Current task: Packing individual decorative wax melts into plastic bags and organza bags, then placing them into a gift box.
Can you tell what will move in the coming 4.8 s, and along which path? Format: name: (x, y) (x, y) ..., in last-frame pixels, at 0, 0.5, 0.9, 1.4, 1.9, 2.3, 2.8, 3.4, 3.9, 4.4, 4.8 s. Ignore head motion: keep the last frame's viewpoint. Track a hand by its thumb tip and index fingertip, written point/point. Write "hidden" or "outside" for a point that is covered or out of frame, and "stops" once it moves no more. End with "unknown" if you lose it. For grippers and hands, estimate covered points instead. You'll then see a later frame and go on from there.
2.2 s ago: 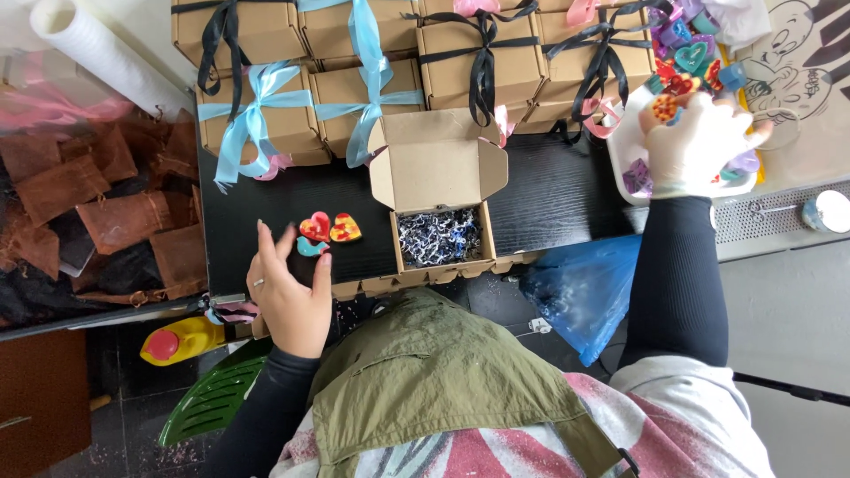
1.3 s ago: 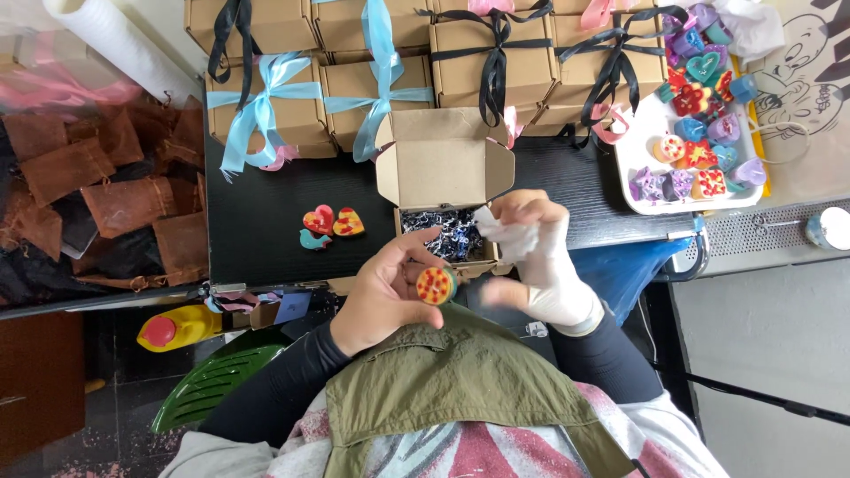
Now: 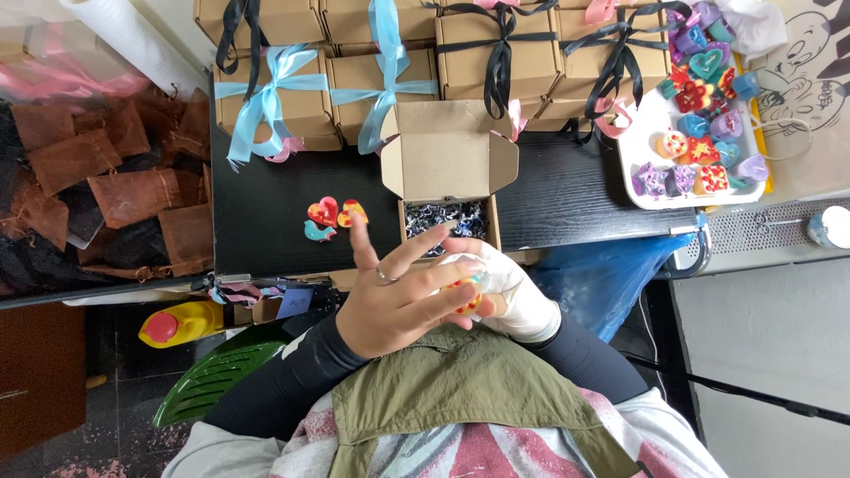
round yellow wax melt with red dots: (466, 295) (449, 295) (379, 278) (361, 243) (354, 243) stops
white wiping tissue: (481, 272) (471, 284) (473, 288) (758, 98) (712, 101) stops
black organza bag: hidden hidden hidden hidden hidden (74, 219) (98, 229) (47, 246) hidden hidden hidden
left hand: (469, 316)/(476, 286) (459, 361)/(445, 251) (406, 301)/(374, 241) (372, 249)/(339, 211) (278, 224)/(262, 191) (105, 238)/(43, 232) (72, 232)/(65, 236) (31, 255)/outside (152, 240)/(154, 239) (125, 229)/(121, 210) (135, 238)/(124, 219)
right hand: (494, 308)/(451, 242) (456, 313)/(419, 275) (489, 302)/(469, 243) (758, 106)/(761, 101) (651, 170)/(658, 135) (534, 187)/(528, 183) (523, 189)/(516, 185) (520, 187)/(513, 184) (519, 191)/(512, 188) (520, 191)/(511, 187) (522, 191)/(516, 192)

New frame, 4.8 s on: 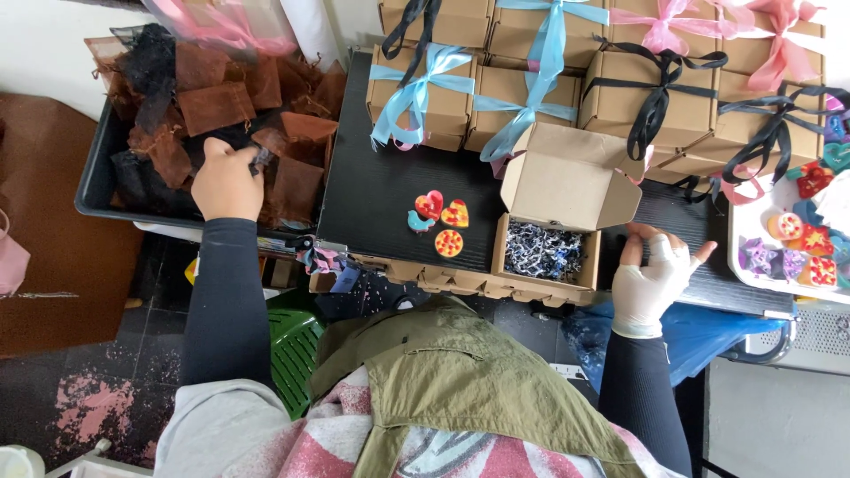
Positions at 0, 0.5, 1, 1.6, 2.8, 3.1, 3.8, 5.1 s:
sheer grey organza bag: hidden (142, 126) (231, 196) hidden (225, 148) (222, 157) (493, 278) (488, 316)
sheer grey organza bag: hidden hidden hidden hidden hidden hidden (469, 324) (411, 335)
black organza bag: hidden hidden hidden hidden hidden (180, 169) (444, 269) hidden
left hand: (257, 175)/(253, 155) (69, 123)/(92, 117) (227, 159)/(221, 153) (230, 157)/(238, 146) (241, 151)/(210, 133) (207, 142)/(185, 136) (488, 273)/(471, 259) (460, 264)/(492, 273)
right hand: (634, 236)/(626, 235) (643, 234)/(633, 229) (641, 233)/(631, 226) (641, 233)/(631, 227) (639, 228)/(632, 221) (645, 230)/(638, 224) (502, 284)/(506, 265) (504, 298)/(508, 284)

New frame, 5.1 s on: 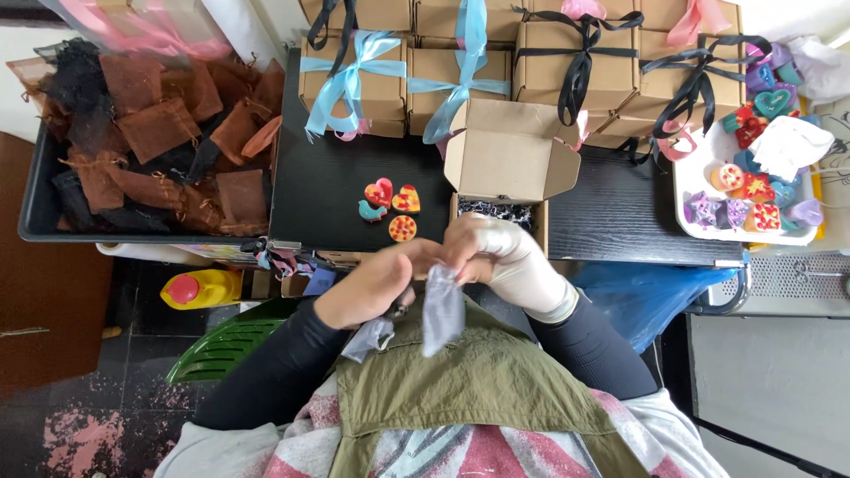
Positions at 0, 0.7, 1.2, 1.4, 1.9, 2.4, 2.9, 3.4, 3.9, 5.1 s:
yellow and red heart wax melt: (406, 199) (406, 199) (406, 199) (416, 204) (442, 216) (475, 232) (468, 268) (455, 262) (460, 263) (482, 310)
sheer grey organza bag: (442, 308) (429, 277) (423, 294) (392, 286) (388, 269) (412, 257) (445, 265) (457, 260) (464, 263) (487, 301)
sheer grey organza bag: (368, 339) (367, 344) (356, 353) (344, 353) (358, 333) (385, 328) (414, 321) (444, 315) stops
black organza bag: hidden hidden hidden hidden hidden (390, 274) (421, 280) hidden hidden (446, 292)
left hand: (404, 259)/(447, 262) (429, 296)/(453, 286) (423, 332)/(436, 310) (395, 318)/(401, 293) (395, 294)/(392, 269) (419, 278)/(402, 244) (457, 291)/(444, 254) (473, 291)/(465, 262) (484, 297)/(468, 261) (438, 262)/(469, 270)
right hand: (454, 287)/(457, 273) (453, 293)/(478, 283) (453, 275)/(443, 256) (430, 226)/(380, 187) (423, 199)/(392, 156) (471, 261)/(461, 213) (463, 303)/(463, 248) (461, 311)/(488, 267) (481, 287)/(494, 269) (538, 272)/(524, 267)

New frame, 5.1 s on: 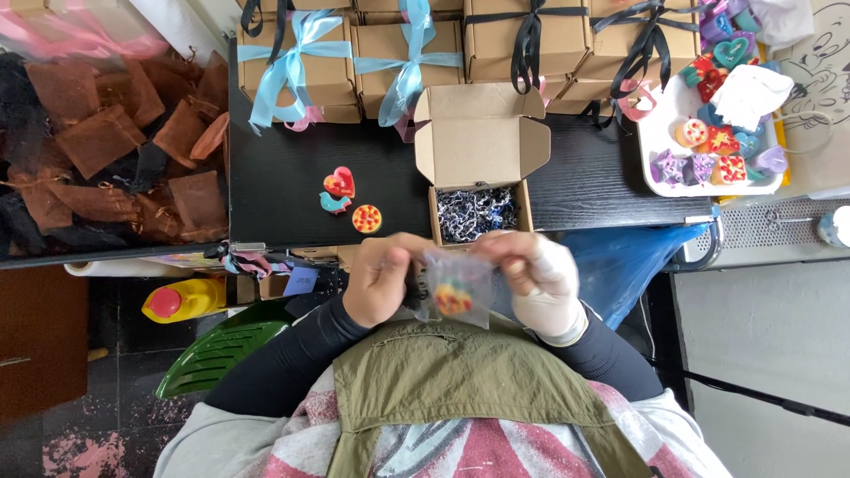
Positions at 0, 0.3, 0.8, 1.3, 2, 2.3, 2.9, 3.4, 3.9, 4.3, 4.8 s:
round yellow wax melt with red dots: (367, 218) (367, 218) (367, 218) (367, 218) (367, 218) (366, 220) (421, 245) (481, 286) (440, 284) (446, 294) (484, 268)
yellow and red heart wax melt: (453, 297) (453, 290) (457, 230) (464, 197) (447, 207) (450, 200) stops
sheer grey organza bag: (454, 288) (451, 283) (460, 220) (465, 185) (442, 196) (449, 194) stops
sheer grey organza bag: (419, 308) (418, 307) (430, 307) hidden hidden hidden hidden (397, 264) (411, 281) (411, 297) (407, 296)
black organza bag: (414, 283) (409, 278) hidden hidden hidden hidden hidden (374, 240) (399, 250) (412, 260) (439, 244)
left hand: (402, 253)/(438, 257) (381, 229)/(426, 229) (427, 225)/(450, 218) (446, 253)/(444, 232) (439, 258)/(450, 243) (392, 249)/(369, 212) (429, 274)/(420, 218) (348, 190)/(344, 184) (376, 205)/(371, 197) (384, 218)/(391, 199) (443, 248)/(436, 247)
right hand: (505, 253)/(491, 249) (524, 283)/(521, 282) (484, 235)/(508, 185) (464, 201)/(469, 163) (444, 201)/(454, 141) (472, 207)/(490, 159) (454, 276)/(434, 210) (484, 326)/(460, 269) (439, 319)/(421, 268) (448, 336)/(426, 278) (480, 303)/(468, 249)

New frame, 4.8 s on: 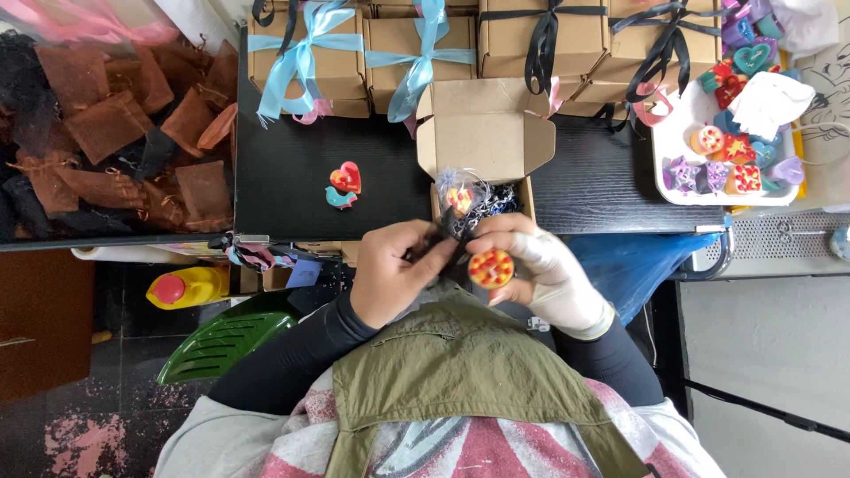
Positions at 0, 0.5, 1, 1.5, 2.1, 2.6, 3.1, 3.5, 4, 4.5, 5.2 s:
round yellow wax melt with red dots: (490, 268) (482, 266) (494, 242) (453, 275) (500, 260) (476, 263) (485, 258) (492, 257) (491, 243) (492, 267) (471, 267)
sheer grey organza bag: (411, 293) (408, 292) (414, 297) (416, 304) (406, 307) (414, 305) (418, 307) (424, 307) (429, 311) hidden hidden
black organza bag: (445, 242) (426, 212) (419, 215) (415, 224) (410, 223) (422, 228) (428, 231) (426, 235) (433, 239) (442, 276) (444, 296)
left hand: (450, 247)/(442, 245) (385, 203)/(424, 221) (399, 216)/(419, 239) (376, 218)/(414, 236) (425, 232)/(434, 227) (417, 228)/(430, 238) (416, 222)/(433, 253) (432, 236)/(435, 263) (432, 244)/(440, 266) (459, 308)/(434, 258) (459, 276)/(440, 268)
right hand: (485, 303)/(474, 248) (471, 303)/(470, 248) (491, 276)/(493, 216) (446, 313)/(448, 257) (485, 292)/(504, 237) (457, 299)/(476, 245) (472, 294)/(487, 238) (488, 297)/(491, 232) (479, 271)/(491, 220) (488, 300)/(481, 247) (471, 298)/(458, 240)

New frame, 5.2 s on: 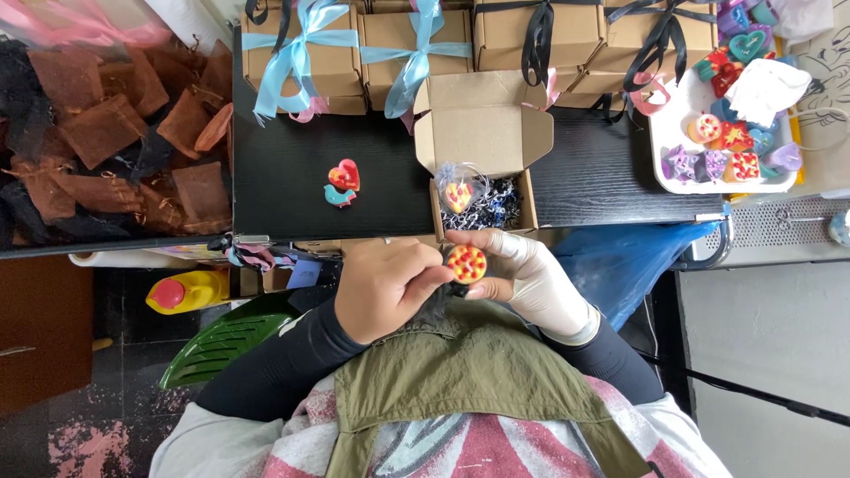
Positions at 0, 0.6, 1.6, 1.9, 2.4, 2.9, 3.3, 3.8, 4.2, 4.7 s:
round yellow wax melt with red dots: (466, 264) (472, 270) (469, 280) (458, 313) (435, 291) (461, 313) (468, 290) (492, 234) (469, 217) (467, 225)
sheer grey organza bag: hidden hidden (382, 337) (382, 339) (393, 322) (411, 314) (411, 328) (420, 298) hidden hidden
black organza bag: (440, 295) (446, 293) (461, 305) (465, 305) (443, 285) (468, 307) (470, 286) (503, 225) (472, 209) (472, 219)
left hand: (454, 274)/(434, 266) (460, 285)/(426, 275) (453, 291)/(470, 298) (441, 298)/(478, 296) (426, 244)/(412, 273) (432, 243)/(472, 257) (452, 269)/(471, 285) (454, 242)/(439, 229) (447, 242)/(441, 236) (446, 241)/(439, 237)
right hand: (467, 295)/(452, 237) (467, 305)/(454, 245) (495, 303)/(483, 263) (501, 314)/(510, 289) (478, 289)/(489, 276) (550, 340)/(573, 327) (535, 230)/(539, 216) (495, 232)/(499, 213) (466, 212)/(467, 181) (465, 223)/(465, 198)

